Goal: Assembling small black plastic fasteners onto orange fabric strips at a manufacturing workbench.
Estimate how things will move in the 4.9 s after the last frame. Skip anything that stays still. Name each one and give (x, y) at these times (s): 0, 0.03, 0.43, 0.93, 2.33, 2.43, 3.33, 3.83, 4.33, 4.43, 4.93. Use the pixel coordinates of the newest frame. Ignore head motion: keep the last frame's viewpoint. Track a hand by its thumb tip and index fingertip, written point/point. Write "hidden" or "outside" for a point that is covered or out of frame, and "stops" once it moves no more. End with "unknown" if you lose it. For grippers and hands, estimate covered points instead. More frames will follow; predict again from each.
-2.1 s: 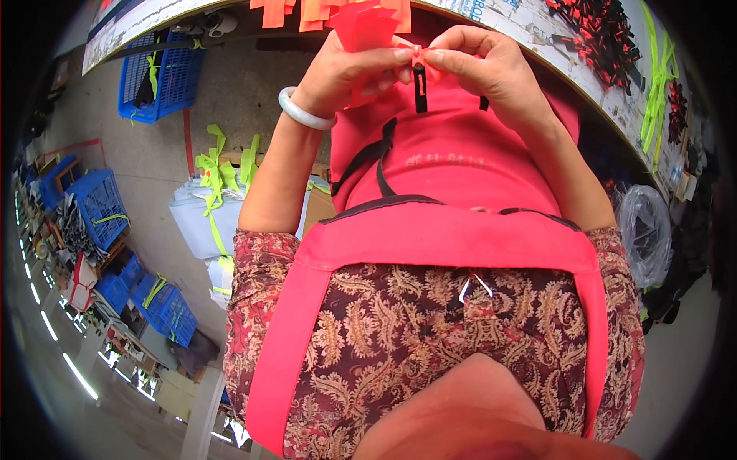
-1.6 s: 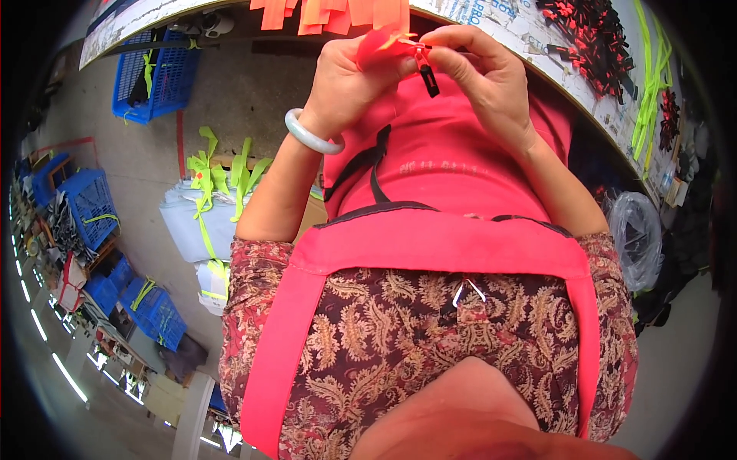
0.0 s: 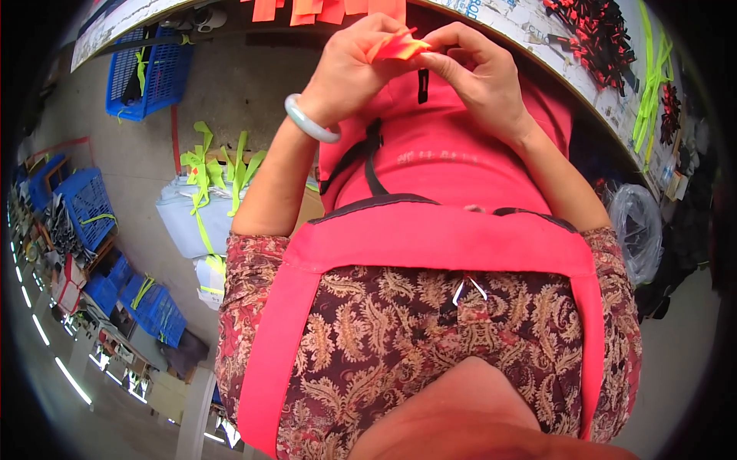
bundle of orange fabric strips: (394, 48) (392, 44) (441, 71) (455, 68) (244, 13) outside (382, 33) (360, 47) (387, 34) (392, 40) (393, 35)
black and red zipper slider: (423, 80) (424, 79) (485, 55) (477, 43) outside outside hidden hidden hidden hidden hidden
left hand: (415, 60)/(417, 49) (416, 60)/(418, 50) (470, 38)/(480, 44) (473, 34)/(482, 34) outside outside (403, 25)/(413, 30) (400, 47)/(399, 45) (413, 32)/(418, 28) (418, 37)/(424, 32) (419, 34)/(430, 30)
right hand: (425, 57)/(424, 48) (429, 55)/(427, 47) (484, 27)/(482, 36) (479, 22)/(486, 27) outside unknown

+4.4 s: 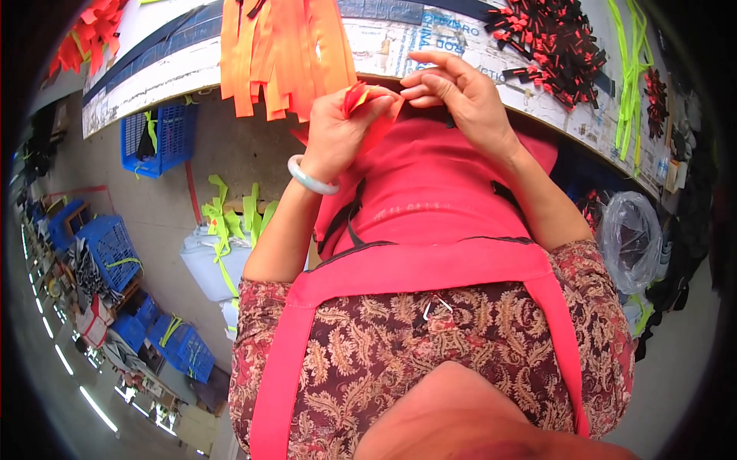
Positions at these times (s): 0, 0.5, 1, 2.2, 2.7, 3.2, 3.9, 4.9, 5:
bundle of orange fabric strips: (368, 107) (369, 101) (375, 107) (335, 101) (339, 101) (346, 106) (370, 107) (376, 113) (376, 117)
black and red zipper slider: hidden (404, 102) (400, 101) (387, 128) (388, 131) (393, 135) (397, 121) (398, 129) (399, 133)
left hand: (388, 101)/(394, 94) (389, 98)/(399, 92) (399, 110)/(401, 101) (370, 102)/(377, 103) (372, 107)/(380, 107) (379, 114)/(384, 112) (392, 110)/(396, 108) (399, 114)/(401, 110) (400, 117)/(403, 116)
right hand: (432, 73)/(412, 60) (420, 92)/(411, 92) (412, 99)/(403, 94) (399, 110)/(394, 113) (399, 112)/(399, 117) (400, 119)/(403, 123) (402, 111)/(397, 98) (403, 116)/(405, 107) (404, 120)/(404, 111)

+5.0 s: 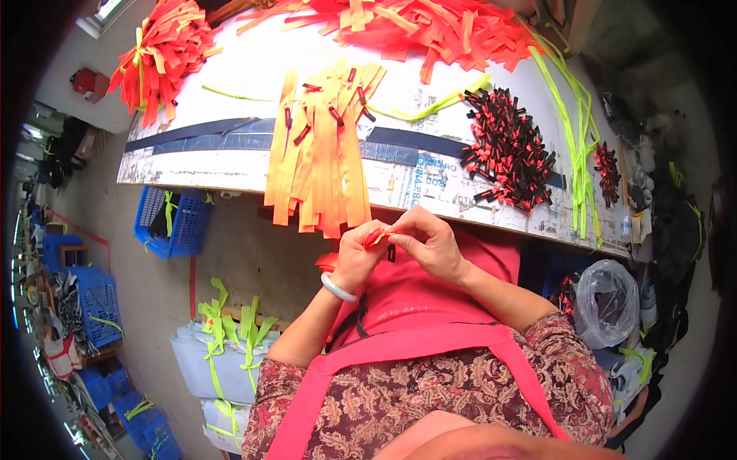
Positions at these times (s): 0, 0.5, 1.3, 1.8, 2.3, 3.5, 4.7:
bundle of orange fabric strips: (374, 237) (383, 233) (405, 239) (416, 247) (406, 222) (356, 237) (377, 247)
black and red zipper slider: (391, 250) (396, 243) (428, 232) (430, 228) (428, 236) hidden hidden
left hand: (392, 237)/(394, 237) (399, 231)/(406, 228) (421, 219)/(428, 223) (427, 216)/(433, 215) (428, 220)/(429, 219) (384, 234)/(376, 227) (396, 242)/(393, 244)
right hand: (395, 239)/(395, 232) (402, 233)/(404, 226) (432, 214)/(430, 219) (430, 206)/(436, 207) (433, 229)/(430, 227) (366, 220)/(361, 213) (403, 248)/(405, 248)

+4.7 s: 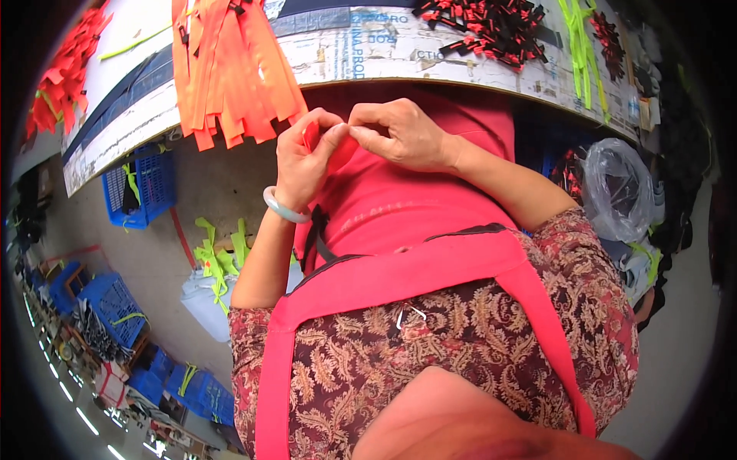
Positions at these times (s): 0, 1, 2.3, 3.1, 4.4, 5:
bundle of orange fabric strips: (322, 140) (339, 161) (350, 150) (357, 142) (353, 108) (310, 137)
handful of black and red zipper sliders: hidden (446, 44) (415, 26) outside (400, 97) (409, 145)
left hand: (345, 128)/(343, 132) (380, 161)/(382, 162) (382, 150)/(386, 152) (386, 143)/(388, 148) (384, 107)/(385, 94) (332, 108)/(339, 100)
right hand: (356, 133)/(360, 133) (437, 55)/(436, 27) (399, 36)/outside outside (375, 63)/(352, 69) (371, 105)/(376, 131)

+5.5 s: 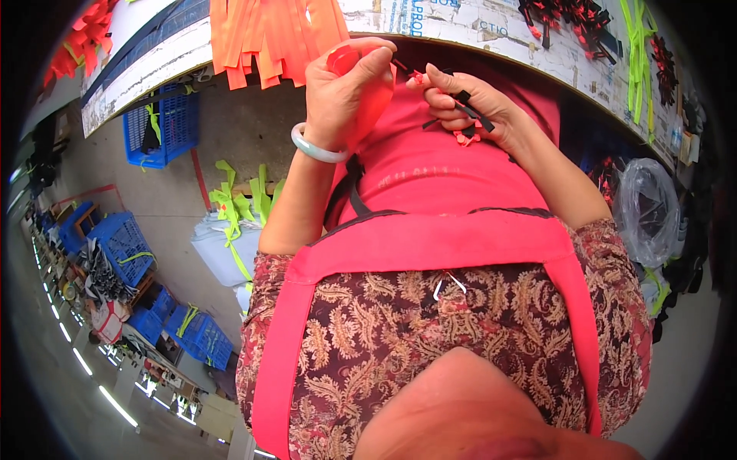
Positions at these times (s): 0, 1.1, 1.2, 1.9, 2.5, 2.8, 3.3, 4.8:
bundle of orange fabric strips: (357, 80) (386, 82) (386, 82) (388, 82) (362, 82) (343, 77) (342, 78) (370, 88)
handful of black and red zipper sliders: (466, 115) (459, 96) (459, 96) (459, 102) (454, 103) (447, 86) (445, 90) (434, 97)
black and red zipper slider: (410, 74) (424, 70) (425, 71) (427, 78) (416, 80) (393, 84) (393, 90) (405, 106)
left hand: (384, 55)/(392, 47) (407, 74)/(411, 64) (408, 74)/(413, 65) (414, 80)/(418, 74) (395, 73)/(402, 66) (377, 67)/(385, 63) (377, 72)/(387, 71) (393, 86)/(397, 73)
right hand: (430, 69)/(411, 92) (431, 62)/(420, 67) (432, 60)/(421, 66) (428, 68)/(428, 72) (421, 63)/(418, 72) (411, 61)/(407, 62) (404, 77)/(407, 77) (399, 93)/(398, 77)

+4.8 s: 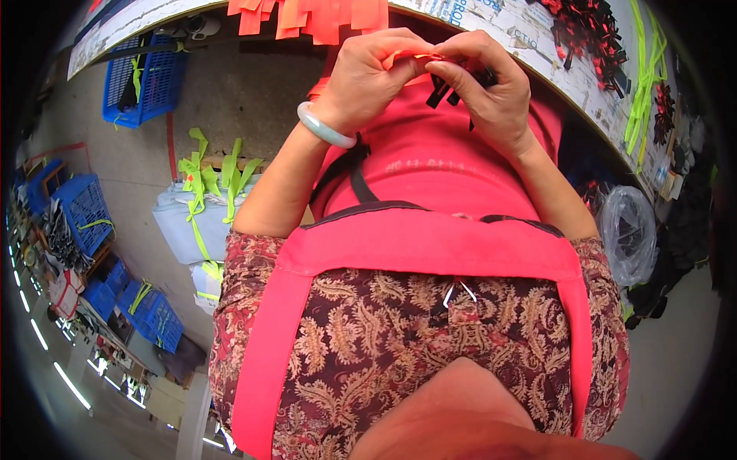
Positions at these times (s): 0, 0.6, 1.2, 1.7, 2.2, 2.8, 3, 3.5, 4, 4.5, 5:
bundle of orange fabric strips: (401, 60) (405, 68) (410, 68) (419, 66) (431, 55) (403, 58) (408, 52) (409, 41) (340, 45) (394, 60) (396, 59)
handful of black and red zipper sliders: (470, 83) (470, 86) (469, 84) (483, 87) (488, 84) (483, 79) (476, 86) (441, 90) outside (445, 51) (469, 65)
black and red zipper slider: (436, 85) (437, 92) (439, 90) (444, 89) (452, 83) (442, 71) hidden hidden hidden hidden hidden
left hand: (426, 63)/(433, 51) (431, 72)/(441, 62) (433, 73)/(440, 64) (445, 70)/(454, 63) (453, 64)/(461, 56) (444, 55)/(442, 49) (449, 57)/(444, 54) (453, 44)/(451, 44) (373, 12)/(371, 1) (435, 69)/(433, 37) (410, 38)/(411, 35)
right hand: (434, 70)/(437, 54) (433, 74)/(438, 61) (437, 75)/(439, 65) (451, 67)/(453, 55) (459, 65)/(460, 54) (453, 63)/(451, 56) (450, 71)/(451, 64) (418, 76)/(417, 54) outside (416, 42)/(404, 34) (439, 45)/(436, 44)

